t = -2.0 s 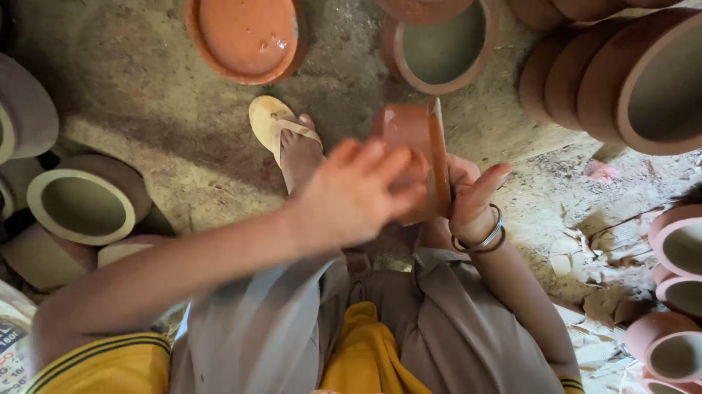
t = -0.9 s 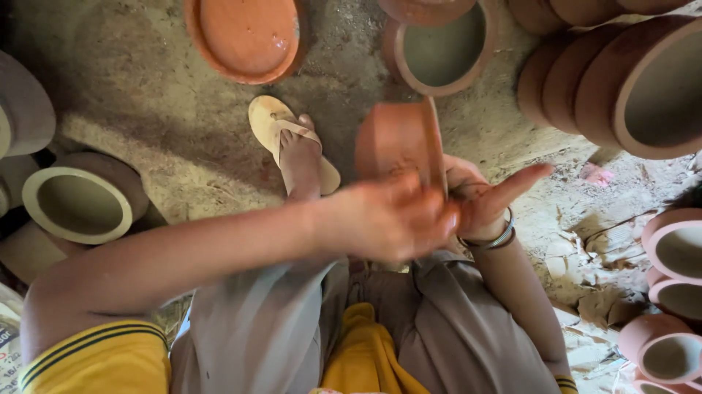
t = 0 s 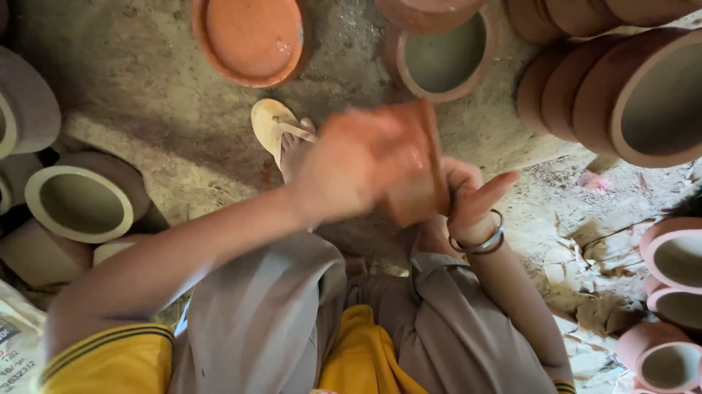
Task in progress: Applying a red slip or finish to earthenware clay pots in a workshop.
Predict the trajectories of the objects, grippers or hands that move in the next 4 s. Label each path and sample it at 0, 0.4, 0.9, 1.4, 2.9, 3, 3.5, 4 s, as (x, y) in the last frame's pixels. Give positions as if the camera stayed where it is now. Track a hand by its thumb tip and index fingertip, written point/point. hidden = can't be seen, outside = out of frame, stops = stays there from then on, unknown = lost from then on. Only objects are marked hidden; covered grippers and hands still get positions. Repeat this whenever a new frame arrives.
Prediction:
red slip-coated clay pot: (411, 162) (379, 185) (396, 164) (393, 155) (391, 144) (391, 144) (384, 159) (463, 145)
slip-soaked sponge: (389, 148) (293, 131) (371, 131) (352, 134) (345, 171) (340, 187) (233, 146) (221, 160)
left hand: (392, 188)/(420, 172) (304, 138)/(312, 129) (365, 149)/(388, 135) (344, 155)/(361, 146) (335, 182)/(346, 167) (346, 206)/(338, 188) (228, 167)/(242, 138) (212, 180)/(227, 148)
right hand: (518, 176)/(431, 187) (388, 194)/(392, 197) (400, 211)/(401, 205) (429, 188)/(431, 174) (475, 155)/(482, 135) (443, 148)/(459, 120) (386, 194)/(357, 144) (439, 173)/(472, 112)

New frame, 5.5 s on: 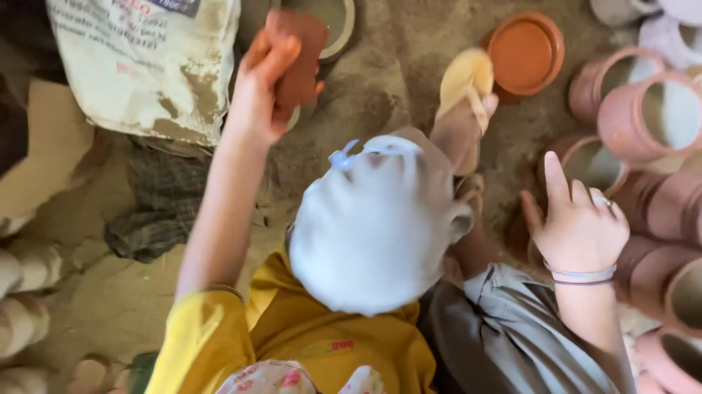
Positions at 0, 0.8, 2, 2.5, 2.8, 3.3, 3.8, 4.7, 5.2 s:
slip-soaked sponge: (296, 57) outside (437, 111) (477, 39) (481, 44) (489, 35) (509, 23) (435, 72) (439, 65)
clay pot with embossed motif: hidden hidden (456, 105) (435, 151) (439, 151) (447, 146) (450, 143) (455, 140) (469, 144)
left hand: (288, 46)/(289, 30) outside (426, 113)/(428, 116) (485, 53)/(491, 37) (482, 60)/(484, 52) (497, 39)/(494, 27) (516, 35)/(504, 26) (443, 65)/(439, 64) (446, 61)/(442, 65)
right hand: (524, 199)/(551, 164) (516, 155)/(545, 115) (478, 125)/(470, 98) (484, 139)/(469, 161) (496, 145)/(463, 142) (498, 149)/(464, 142) (502, 146)/(465, 139) (507, 145)/(467, 138) (522, 143)/(482, 139)

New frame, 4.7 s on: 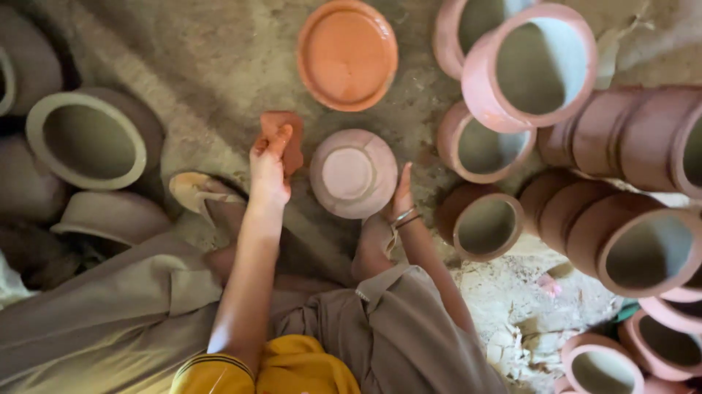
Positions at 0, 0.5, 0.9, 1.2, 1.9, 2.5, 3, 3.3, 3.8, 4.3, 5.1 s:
slip-soaked sponge: (282, 139) (264, 163) (274, 170) (258, 181) (256, 167) (240, 171) (280, 144) (286, 149) (319, 190) (308, 145) (325, 147)
clay pot with embossed motif: (353, 173) (367, 177) (365, 171) (363, 171) (337, 165) (371, 145) (376, 140) (383, 148) (418, 139) (426, 141) (444, 148)
left hand: (286, 130)/(284, 124) (269, 158)/(268, 161) (276, 168)/(278, 156) (263, 182)/(260, 169) (263, 162)/(253, 161) (240, 167)/(246, 150) (299, 169)/(271, 132) (309, 183)/(290, 155) (316, 223)/(323, 202) (317, 187)/(315, 157) (334, 180)/(329, 144)
right hand: (408, 165)/(367, 163) (419, 169)/(380, 164) (407, 173)/(375, 171) (409, 169)/(385, 178) (358, 124)/(344, 135) (463, 131)/(409, 114) (445, 120)/(401, 92) (463, 139)/(414, 101) (517, 147)/(458, 98) (525, 155)/(469, 100) (550, 169)/(480, 114)

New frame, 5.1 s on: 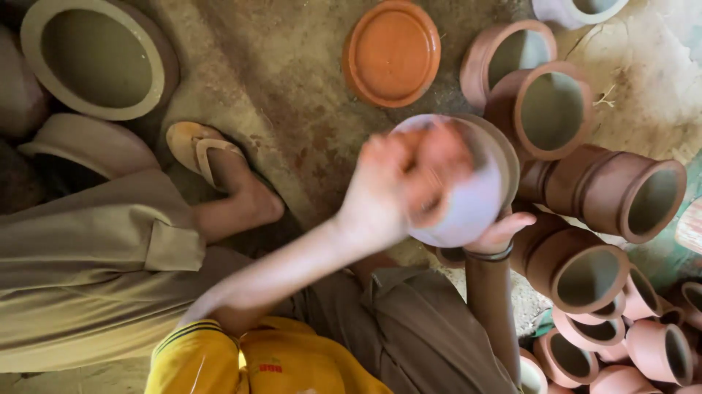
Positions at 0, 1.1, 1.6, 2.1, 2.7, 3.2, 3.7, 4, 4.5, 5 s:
slip-soaked sponge: (441, 159) (400, 128) (397, 121) (400, 143) (384, 112) (429, 189) (429, 187) (401, 115) (432, 125) (389, 131)
clay pot with embossed motif: (458, 181) (443, 175) (469, 173) (440, 164) (451, 169) (438, 148) (441, 159) (439, 173) (467, 179) (458, 184)
left hand: (434, 186)/(451, 159) (403, 156)/(421, 132) (405, 115)/(419, 101) (402, 166)/(421, 151) (395, 106)/(408, 106) (414, 216)/(440, 206) (418, 182)/(437, 160) (400, 129)/(416, 105) (427, 141)/(439, 111) (397, 136)/(404, 118)
right hand: (540, 218)/(490, 164) (521, 212)/(487, 193) (580, 231)/(503, 202) (520, 168)/(463, 146) (541, 196)/(476, 171) (529, 138)/(463, 134) (518, 146)/(468, 130) (521, 168)/(476, 143) (547, 188)/(506, 153) (535, 197)/(511, 165)

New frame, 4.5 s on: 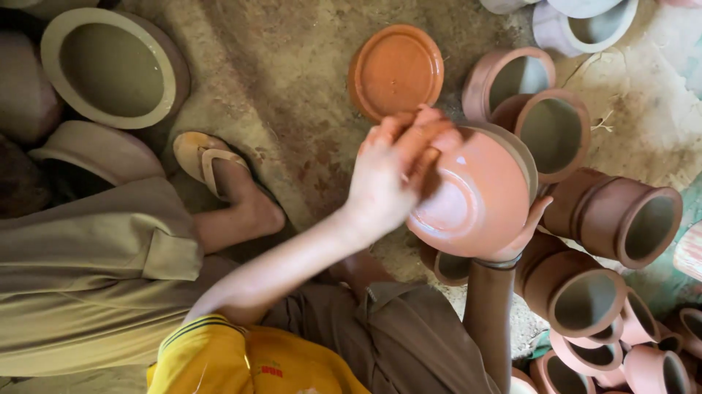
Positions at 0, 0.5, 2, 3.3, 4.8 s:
slip-soaked sponge: (437, 137) (395, 142) (431, 220) (415, 154) (416, 179)
clay pot with embossed motif: (472, 190) (463, 195) (416, 177) (412, 196) (417, 176)
left hand: (431, 152)/(443, 123) (402, 147)/(409, 130) (418, 236)/(441, 232) (437, 200)/(442, 181) (404, 195)/(429, 188)
right hand: (553, 201)/(511, 165) (541, 209)/(516, 177) (503, 185)/(417, 168) (487, 198)/(413, 176) (498, 184)/(423, 173)

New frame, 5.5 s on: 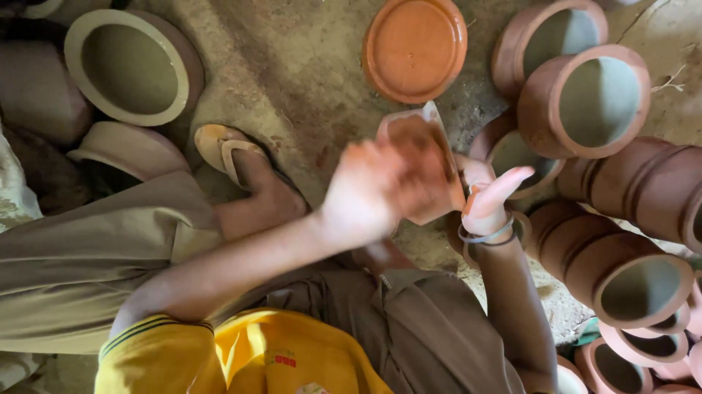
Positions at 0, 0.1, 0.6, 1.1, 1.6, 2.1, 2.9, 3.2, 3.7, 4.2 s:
slip-soaked sponge: (415, 175) (429, 200) (387, 107) (418, 150) (413, 122) (422, 139) (386, 107) (323, 107) (271, 102) (372, 113)
clay pot with embossed motif: (422, 163) (414, 156) (433, 183) (433, 157) (423, 177) (446, 150) (419, 178) (370, 190) (341, 138) (343, 141)
left hand: (428, 188)/(430, 174) (440, 212)/(446, 189) (407, 106)/(418, 109) (450, 186)/(450, 159) (436, 135)/(432, 118) (430, 173)/(461, 157) (404, 106)/(415, 100) (337, 109)/(346, 100) (283, 101)/(289, 90) (368, 128)/(377, 124)
right hand: (534, 166)/(431, 155) (544, 164)/(431, 156) (611, 161)/(473, 183) (542, 172)/(494, 184) (550, 170)/(453, 181) (557, 141)/(466, 140) (549, 179)/(492, 193) (433, 185)/(395, 188) (346, 193)/(344, 177) (382, 178)/(385, 158)

